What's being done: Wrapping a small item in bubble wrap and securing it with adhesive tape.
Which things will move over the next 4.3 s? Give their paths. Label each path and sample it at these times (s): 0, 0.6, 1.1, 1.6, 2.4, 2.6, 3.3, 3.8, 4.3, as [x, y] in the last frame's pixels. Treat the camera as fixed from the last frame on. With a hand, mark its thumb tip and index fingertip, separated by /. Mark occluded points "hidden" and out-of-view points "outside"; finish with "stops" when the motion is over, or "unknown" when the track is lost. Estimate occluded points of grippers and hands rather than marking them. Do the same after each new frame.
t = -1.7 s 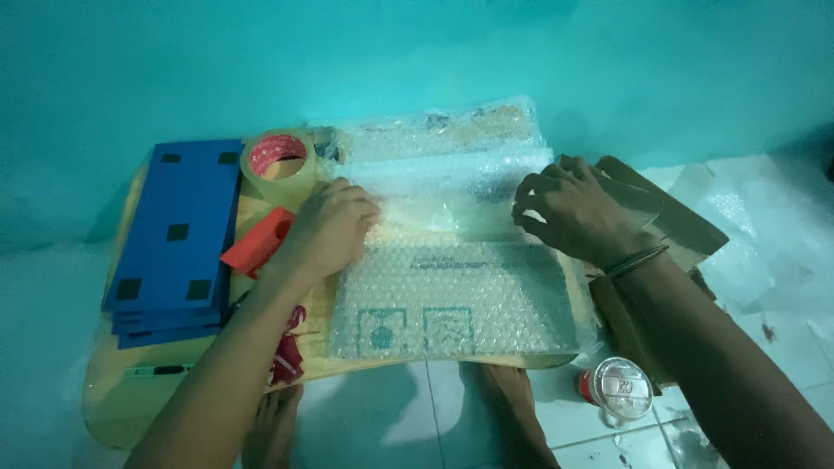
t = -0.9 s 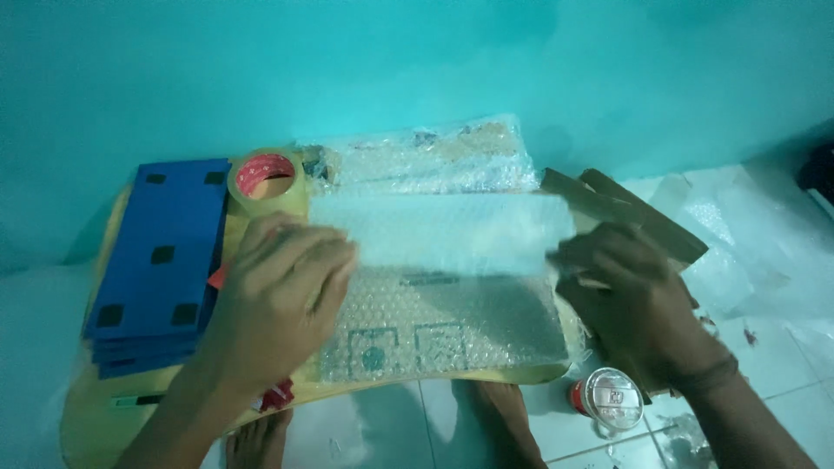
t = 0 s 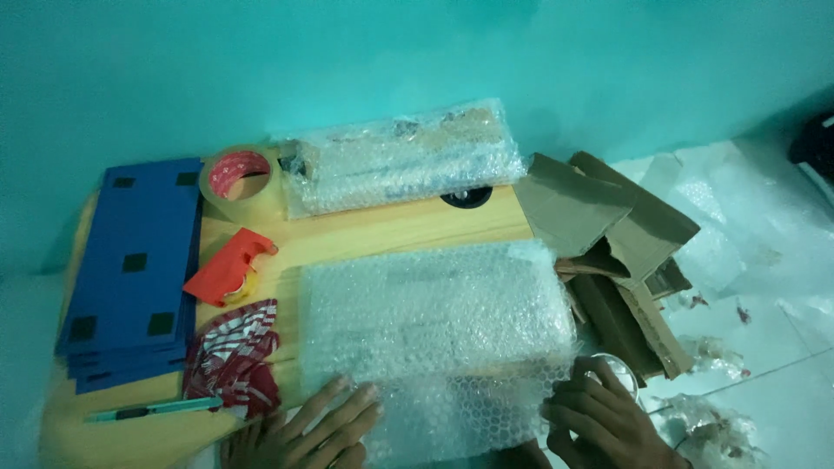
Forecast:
bubble-wrapped flat cardboard package: [437, 319] [443, 308] [443, 306] [434, 316] [429, 342] [430, 352] [417, 348] stops
left hand: [361, 440]/[369, 427] [382, 455]/[374, 423] [380, 458]/[377, 422] [376, 386]/[384, 331] [360, 413]/[382, 364] [404, 432]/[391, 364] [582, 370]/[564, 372] [570, 365]/[566, 367] [563, 367]/[564, 372]
right hand: [544, 434]/[554, 412] [522, 415]/[526, 369] [519, 456]/[529, 404] [495, 380]/[496, 302] [588, 393]/[570, 356] [583, 399]/[577, 379] [587, 385]/[578, 377] [581, 376]/[564, 388] [570, 386]/[566, 398]

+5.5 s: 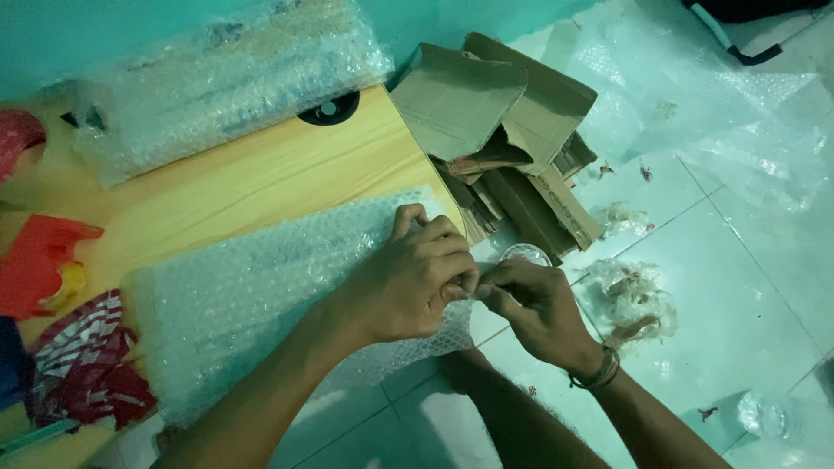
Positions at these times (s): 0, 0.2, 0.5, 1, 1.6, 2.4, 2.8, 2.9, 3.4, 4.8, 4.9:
right hand: [486, 285]/[480, 294] [486, 278]/[473, 288] [485, 277]/[475, 289] [485, 282]/[482, 297] [478, 269]/[478, 300] [481, 275]/[458, 256] [477, 288]/[467, 285] [480, 287]/[472, 284] [489, 272]/[478, 276] [488, 274]/[486, 281] [497, 281]/[497, 287]

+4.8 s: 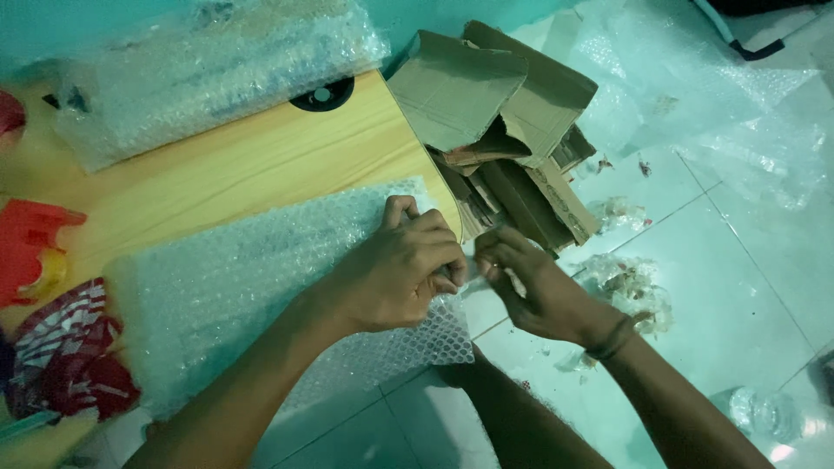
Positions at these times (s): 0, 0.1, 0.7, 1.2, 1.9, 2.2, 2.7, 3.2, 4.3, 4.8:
bubble-wrapped flat cardboard package: [284, 290] [285, 290] [276, 290] [275, 289] [286, 289] [287, 290] [303, 291] [302, 282] [333, 268] [335, 273]
left hand: [455, 278]/[444, 288] [455, 277]/[446, 288] [462, 279]/[448, 281] [463, 276]/[451, 274] [461, 272]/[446, 282] [459, 279]/[455, 280] [479, 303]/[485, 248] [386, 334]/[373, 309] [217, 393]/[201, 362] [222, 398]/[209, 368]
right hand: [486, 269]/[484, 276] [496, 276]/[495, 282] [484, 297]/[485, 287] [490, 293]/[471, 294] [526, 298]/[523, 298] [522, 380]/[517, 375] [487, 327]/[497, 317] [467, 302]/[469, 262] [465, 291]/[489, 249] [452, 294]/[478, 242]

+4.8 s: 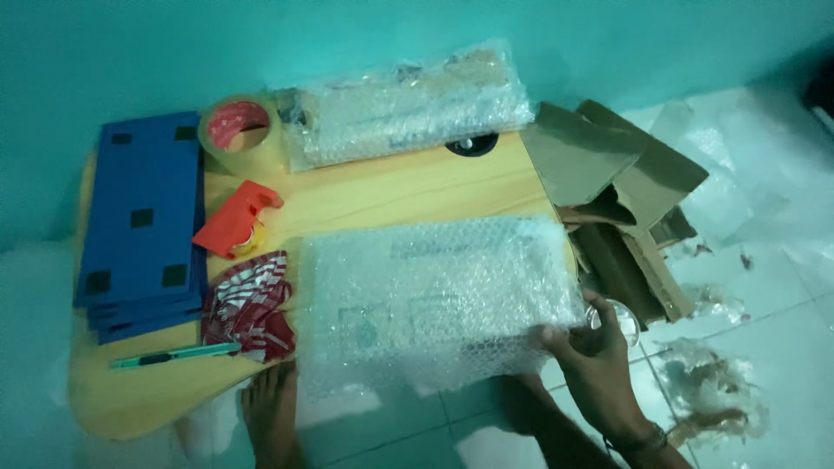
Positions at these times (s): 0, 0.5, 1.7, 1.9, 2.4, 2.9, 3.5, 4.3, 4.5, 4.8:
bubble-wrapped flat cardboard package: [440, 297] [439, 296] [442, 262] [441, 246] [428, 247] [424, 250] [421, 253] stops
left hand: [295, 393]/[289, 363] [377, 447]/[369, 380] [359, 278]/[356, 213] [384, 282]/[366, 208] [369, 229]/[366, 225] [359, 230]/[365, 230] [424, 264]/[411, 255] [411, 244]/[407, 250] [431, 251]/[413, 250] [415, 244]/[407, 252]
right hand: [549, 335]/[573, 294] [546, 339]/[572, 295] [571, 242]/[619, 186] [547, 200]/[589, 155] [531, 186]/[539, 155] [464, 244]/[458, 231] [451, 263]/[450, 232] [441, 275]/[438, 246] [442, 278]/[435, 251] [448, 282]/[432, 253]

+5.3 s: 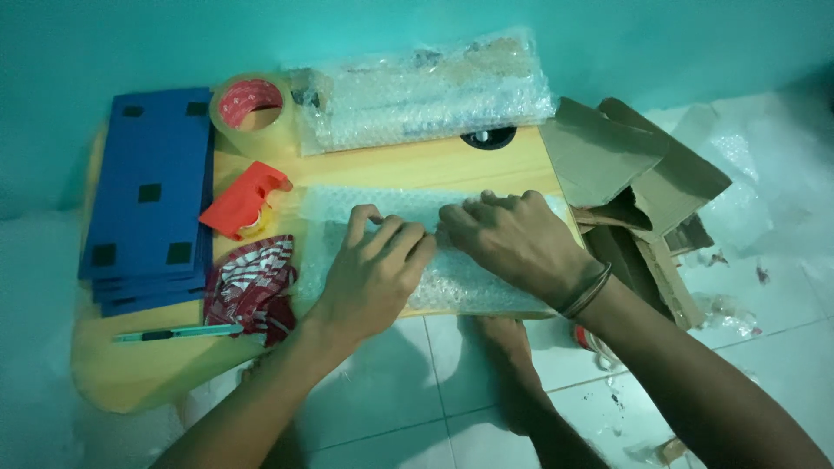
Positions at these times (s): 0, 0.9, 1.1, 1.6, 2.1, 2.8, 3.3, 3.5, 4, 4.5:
left hand: [419, 236]/[427, 242] [430, 240]/[420, 247] [434, 246]/[419, 257] [423, 315]/[428, 312] [416, 429]/[415, 428] [366, 347]/[369, 347] [353, 375]/[359, 375] [366, 365]/[365, 363] [356, 363]/[367, 347] [349, 231]/[348, 221]
right hand: [457, 233]/[459, 211] [469, 213]/[457, 212] [465, 213]/[466, 210] [454, 203]/[453, 189] [449, 256]/[448, 228] [447, 288]/[449, 246] [455, 294]/[445, 251] [455, 294]/[447, 255] [446, 295]/[446, 250] [429, 255]/[437, 249]

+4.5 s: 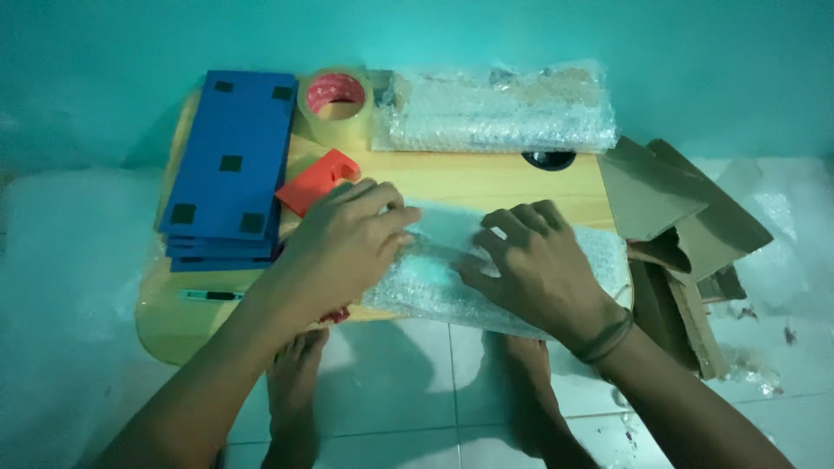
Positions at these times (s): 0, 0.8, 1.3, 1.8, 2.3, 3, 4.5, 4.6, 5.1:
bubble-wrapped flat cardboard package: [493, 270] [497, 271] [500, 273] [495, 279] [489, 274] [487, 253] [495, 246] [494, 248] [492, 266]
red tape dispenser: [317, 181] [317, 181] [317, 181] [317, 181] [317, 181] [317, 181] [336, 205] [348, 210] [297, 223]
left hand: [414, 232]/[412, 223] [417, 223]/[419, 224] [409, 236]/[409, 238] [421, 274]/[434, 236] [416, 276]/[415, 246] [455, 303]/[428, 233] [344, 223]/[328, 200] [341, 221]/[333, 203] [295, 260]/[276, 195]
right hand: [482, 267]/[490, 263] [433, 243]/[432, 227] [431, 244]/[433, 241] [429, 310]/[439, 268] [495, 345]/[527, 248] [491, 311]/[521, 230] [502, 302]/[517, 245] [503, 310]/[513, 246] [449, 248]/[457, 191]

